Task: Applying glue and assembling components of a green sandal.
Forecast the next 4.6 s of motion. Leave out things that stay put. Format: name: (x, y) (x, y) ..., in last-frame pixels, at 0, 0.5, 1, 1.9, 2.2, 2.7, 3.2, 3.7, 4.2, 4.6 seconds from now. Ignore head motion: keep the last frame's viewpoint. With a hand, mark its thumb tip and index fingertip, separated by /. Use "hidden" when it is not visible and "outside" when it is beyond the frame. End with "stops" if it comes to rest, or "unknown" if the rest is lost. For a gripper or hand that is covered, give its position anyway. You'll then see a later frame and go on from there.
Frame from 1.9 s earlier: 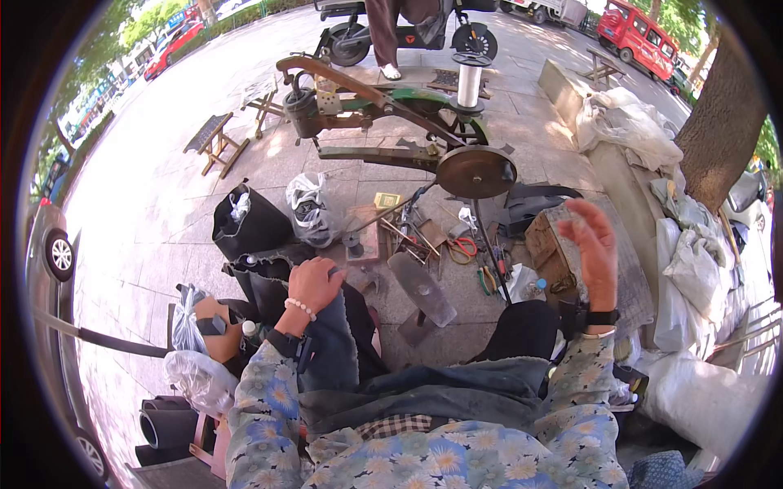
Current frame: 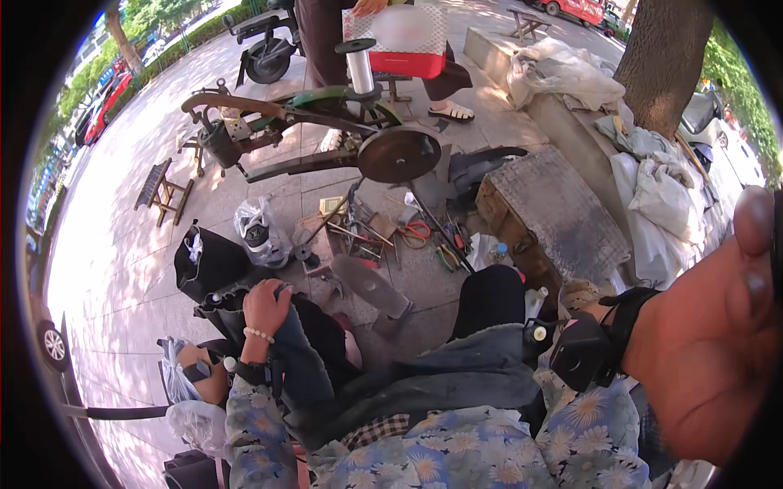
left hand: (289, 290)/(281, 286) (291, 284)/(282, 280) (295, 282)/(285, 278) (309, 281)/(298, 278) (306, 281)/(296, 277) (291, 288)/(282, 286) unknown
right hand: (723, 343)/(772, 264) (684, 253)/(703, 202) (565, 173)/(569, 146) (668, 360)/(662, 365) (679, 390)/(672, 398) (657, 471)/(641, 479) outside (556, 124)/(545, 111) (493, 149)/(491, 153) (484, 148)/(476, 157)

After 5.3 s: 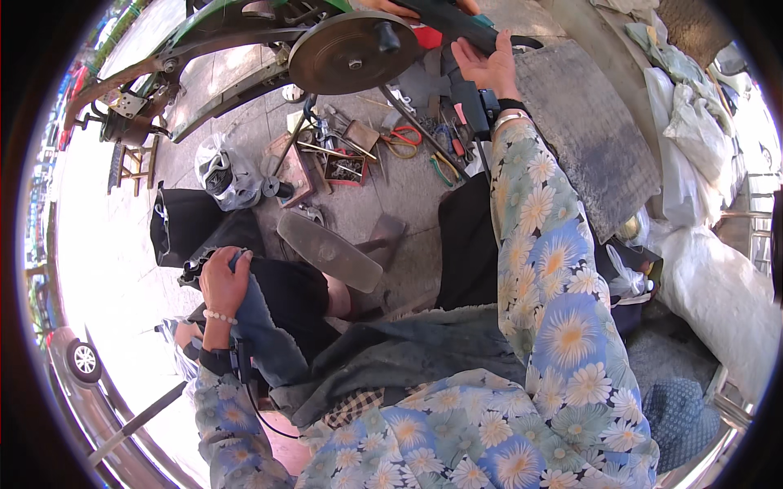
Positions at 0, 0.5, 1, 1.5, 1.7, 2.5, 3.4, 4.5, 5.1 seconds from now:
black sandal with green straps: (450, 21) (449, 27) (462, 31) (496, 23) outside (423, 12) outside outside outside
right hand: (507, 31)/(479, 37) (493, 44)/(476, 47) (495, 47)/(482, 47) (529, 65)/(526, 57) (547, 58)/(560, 40) (529, 62)/(550, 25) (479, 88)/(470, 24) (298, 320)/(254, 271) (315, 338)/(287, 294)

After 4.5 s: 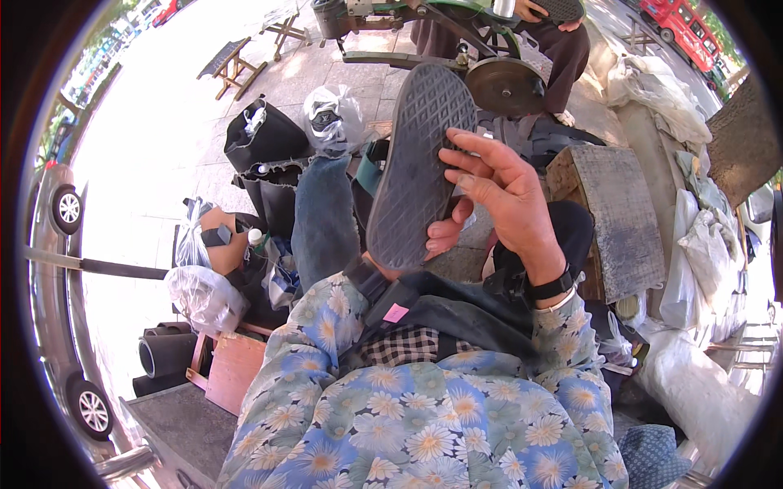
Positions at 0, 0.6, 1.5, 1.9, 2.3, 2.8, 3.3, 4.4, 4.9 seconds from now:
black sandal with green straps: (418, 165) (425, 170) (471, 170) (480, 173) (493, 177) (587, 197) (630, 254) (623, 251) (623, 251)
dark denim work cloth: (422, 306) (422, 306) (422, 306) (422, 306) (422, 306) (422, 306) (422, 306) (412, 306) (400, 308)
left hand: (417, 173)/(458, 197) (413, 180)/(455, 197) (457, 206)/(438, 156) (462, 210)/(445, 158) (468, 217)/(449, 162) (420, 186)/(419, 144) (303, 186)/(315, 170) (418, 233)/(439, 200) (411, 197)/(407, 169)
right hand: (465, 179)/(457, 136) (469, 195)/(463, 163) (504, 193)/(496, 173) (504, 208)/(502, 172) (489, 219)/(509, 173) (601, 215)/(598, 202) (640, 259)/(632, 256) (538, 310)/(543, 303) (570, 222)/(570, 199)

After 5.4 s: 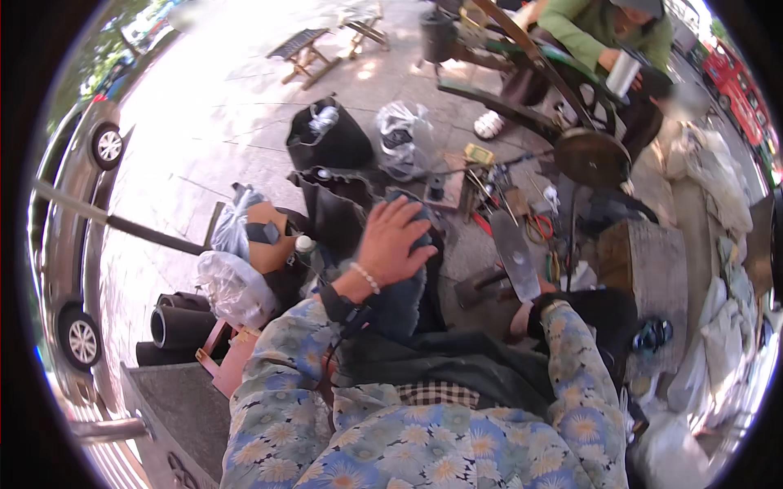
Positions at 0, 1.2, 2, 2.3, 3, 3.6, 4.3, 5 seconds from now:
dark denim work cloth: (428, 358) (428, 358) (428, 358) (428, 358) (447, 356) (497, 283) (492, 296) (490, 326)
iron shoe last stand: (514, 259) (520, 246) (518, 232) (530, 196) stops
left hand: (428, 251)/(426, 224) (417, 248)/(424, 227) (430, 251)/(436, 226) (430, 256)/(435, 227) (402, 311)/(431, 301) (289, 164)/(282, 152) (363, 315)/(378, 302) (390, 249)/(394, 215)
right hand: (504, 283)/(500, 268) (523, 224)/(521, 238) (517, 225)/(525, 225) (530, 247)/(527, 233) (567, 379)/(573, 370) (702, 256)/(705, 254) (547, 391)/(556, 388) (638, 342)/(623, 343)

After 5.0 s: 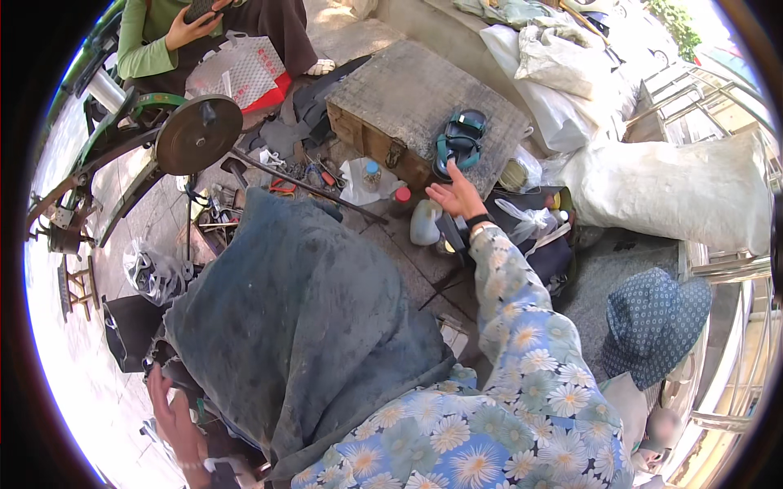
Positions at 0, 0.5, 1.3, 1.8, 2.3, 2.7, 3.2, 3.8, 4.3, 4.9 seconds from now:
black sandal with green straps: (460, 143) (468, 142) (253, 368) (236, 340) (238, 325) (231, 328) (230, 315) (233, 318) (234, 322) (232, 326)
dark denim work cloth: (300, 330) (301, 331) (307, 366) stops
left hand: (178, 392)/(160, 368) (176, 344)/(170, 334) (260, 427)/(230, 376) (248, 393)/(221, 361) (249, 384)/(224, 354) (248, 382)/(224, 352) (225, 368)/(228, 351) (228, 361)/(229, 347) (229, 358)/(234, 346) (235, 363)/(237, 350)
right hand: (453, 161)/(447, 175) (476, 157)/(464, 160) (283, 292)/(242, 293) (269, 268)/(227, 256) (294, 393)/(264, 360) (243, 368)/(249, 354) (239, 357)/(245, 355) (237, 357)/(247, 357) (238, 356)/(250, 360) (243, 355)/(255, 359)

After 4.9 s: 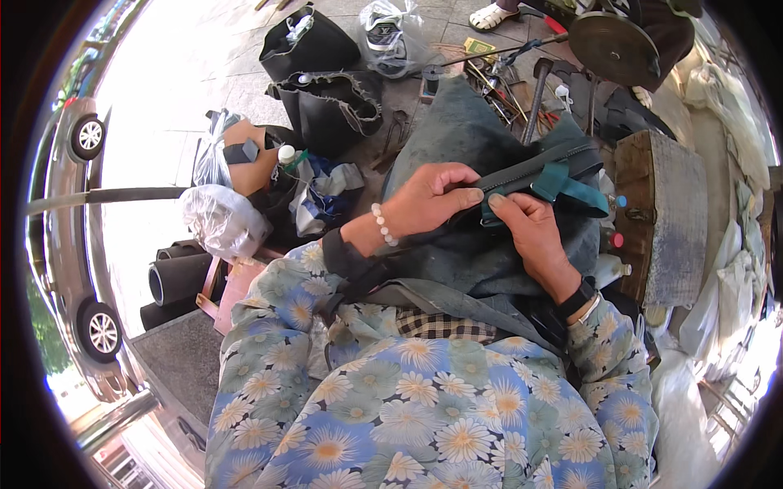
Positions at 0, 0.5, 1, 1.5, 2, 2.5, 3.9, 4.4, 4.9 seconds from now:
black sandal with green straps: (529, 177) (529, 170) (523, 174) (526, 178) (493, 192) (497, 193) (562, 245) (531, 191) (537, 183)
small white glue bottle: (303, 78) (303, 78) (303, 78) (303, 78) (303, 78) (303, 78) (421, 133) (451, 146) (454, 156)
left hand: (476, 194)/(483, 188) (475, 184)/(482, 174) (469, 178)/(480, 174) (483, 213)/(486, 185) (400, 172)/(408, 162) (305, 92)/(298, 89) (389, 103)/(395, 109) (444, 133)/(442, 102) (454, 168)/(456, 136)
right hand: (489, 199)/(485, 211) (488, 191)/(482, 203) (484, 188)/(479, 201) (498, 201)/(498, 219) (485, 216)/(478, 238) (489, 228)/(488, 241) (567, 268)/(565, 303) (490, 218)/(486, 230) (494, 195)/(480, 218)

